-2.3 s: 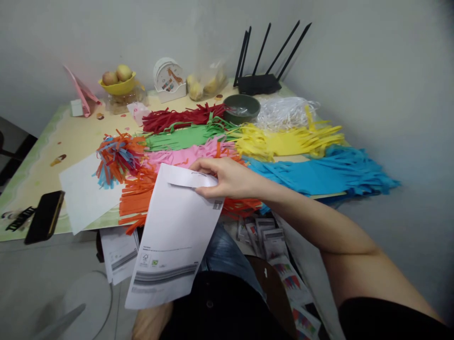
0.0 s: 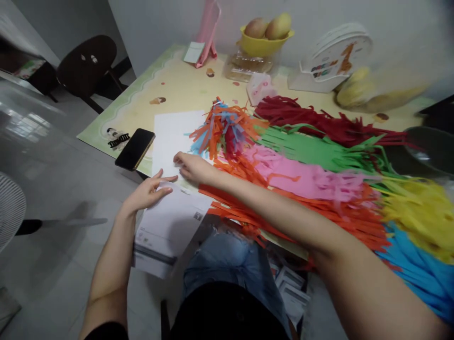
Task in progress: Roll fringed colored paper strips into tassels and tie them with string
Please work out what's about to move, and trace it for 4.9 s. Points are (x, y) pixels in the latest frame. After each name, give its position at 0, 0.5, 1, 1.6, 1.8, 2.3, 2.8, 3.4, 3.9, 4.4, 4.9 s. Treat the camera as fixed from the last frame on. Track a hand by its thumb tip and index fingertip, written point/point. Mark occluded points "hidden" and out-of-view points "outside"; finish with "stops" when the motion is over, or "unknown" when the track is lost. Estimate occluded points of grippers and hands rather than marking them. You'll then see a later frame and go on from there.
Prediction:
white printed packaging envelope: (169, 228) (167, 230) (167, 226) (167, 227) (167, 227) (167, 226) (191, 225) (282, 252) (209, 162) (172, 165) (175, 161)
multicolored tassel bundle: (226, 129) (226, 129) (226, 129) (226, 129) (226, 129) (226, 129) (226, 129) (226, 129) (226, 129) (215, 127) (226, 114)
left hand: (176, 193)/(177, 191) (174, 191)/(170, 195) (172, 191)/(157, 196) (172, 189)/(156, 197) (173, 189)/(165, 196) (173, 188)/(171, 191) (150, 179)/(151, 179) (244, 214)/(236, 202) (142, 166)/(125, 146) (149, 158)/(124, 145) (192, 186)/(193, 171)
right hand: (183, 170)/(174, 162) (167, 167)/(159, 165) (159, 166)/(149, 164) (154, 166)/(147, 164) (154, 168)/(147, 165) (156, 165)/(148, 164) (209, 154)/(220, 131) (280, 202)/(310, 170) (253, 196)/(240, 176) (207, 111)/(216, 92) (245, 109)/(236, 79)

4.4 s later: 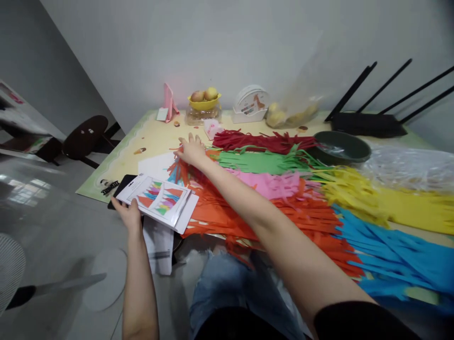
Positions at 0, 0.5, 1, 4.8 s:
white printed packaging envelope: (157, 200) (158, 196) (157, 189) (173, 189)
multicolored tassel bundle: (184, 165) (190, 155) (194, 204) (200, 157)
left hand: (137, 199)/(117, 192) (175, 214)/(175, 202) (173, 194)/(173, 186) (149, 208)/(141, 196)
right hand: (174, 157)/(178, 143) (199, 150)/(189, 135) (211, 209)/(192, 203) (231, 177)/(214, 168)

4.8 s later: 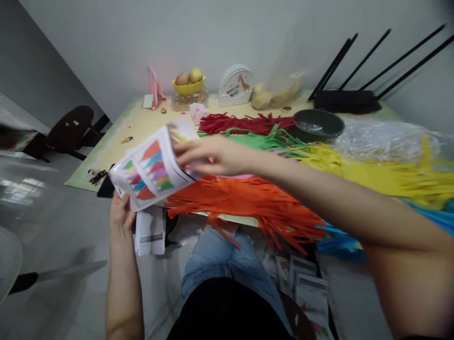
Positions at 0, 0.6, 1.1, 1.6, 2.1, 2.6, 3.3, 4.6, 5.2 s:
white printed packaging envelope: (150, 170) (192, 179) (220, 184) (218, 172) (226, 214) (241, 231) (238, 223) (239, 229) (242, 232)
multicolored tassel bundle: (175, 139) (170, 161) (203, 153) (200, 138) (212, 187) (218, 203) (220, 195) hidden hidden
left hand: (132, 191)/(126, 181) (188, 210)/(177, 193) (217, 208)/(204, 194) (221, 206)/(207, 190) (220, 224)/(212, 214) (230, 238)/(224, 226) (230, 224)/(225, 220) (212, 204)/(207, 198) (216, 204)/(208, 189)
right hand: (193, 151)/(180, 145) (215, 200)/(213, 178) (232, 204)/(234, 188) (235, 201)/(239, 191) (271, 202)/(272, 173) (234, 227)/(227, 208) (235, 208)/(230, 195) (265, 203)/(265, 199) (267, 207)/(264, 197)

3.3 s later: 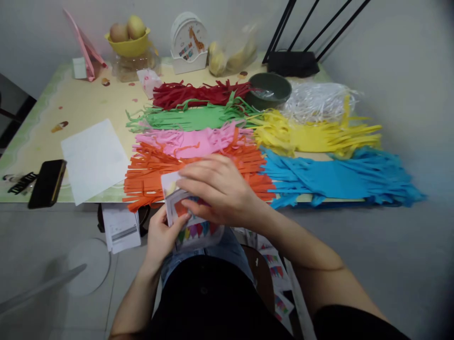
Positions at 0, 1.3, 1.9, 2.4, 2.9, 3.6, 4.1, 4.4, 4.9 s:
white printed packaging envelope: (193, 213) (196, 218) (199, 221) (199, 221) (204, 228) (205, 231) stops
left hand: (189, 214)/(184, 210) (166, 199)/(162, 192) (170, 198)/(163, 181) (174, 195)/(172, 198) (181, 199)/(185, 195) (184, 198)/(190, 200) (184, 199)/(196, 195) (179, 204)/(197, 198) (182, 209)/(198, 199)
right hand: (184, 202)/(175, 189) (218, 186)/(219, 181) (220, 190)/(219, 178) (220, 191)/(216, 192) (217, 195)/(206, 191) (219, 194)/(206, 192) (220, 196)/(208, 196) (220, 199)/(206, 200) (222, 199)/(203, 199)

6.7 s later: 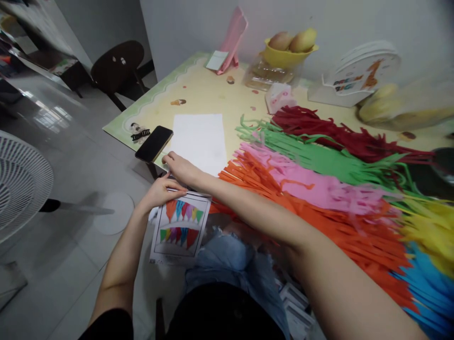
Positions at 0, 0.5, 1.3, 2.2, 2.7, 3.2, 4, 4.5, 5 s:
white printed packaging envelope: (180, 227) (180, 228) (202, 240) (319, 300) (322, 295) (328, 304) (338, 292) outside hidden
left hand: (187, 193)/(186, 194) (187, 193)/(186, 194) (190, 200)/(191, 197) (301, 233)/(305, 234) (303, 234)/(305, 235) (299, 237)/(314, 241) (325, 243)/(350, 237) (327, 232)/(346, 223) (315, 231)/(317, 223)
right hand: (169, 170)/(163, 166) (169, 171)/(162, 165) (178, 152)/(176, 141) (331, 244)/(338, 226) (327, 243)/(331, 229) (352, 255)/(343, 253) (343, 292)/(341, 244) outside unknown

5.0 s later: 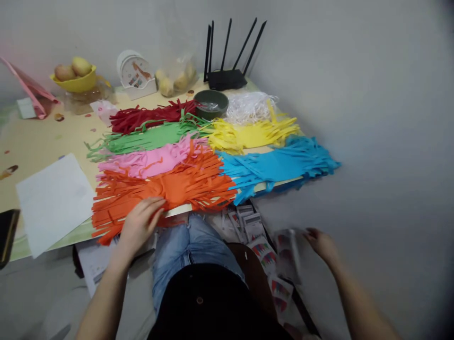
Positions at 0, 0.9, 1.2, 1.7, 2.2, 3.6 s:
white paper sheet: (55, 202) (41, 207) (31, 216) stops
left hand: (161, 209)/(164, 200) (78, 215)/(73, 211) (123, 205)/(122, 200) (166, 205)/(166, 207) (163, 200)/(164, 201) unknown

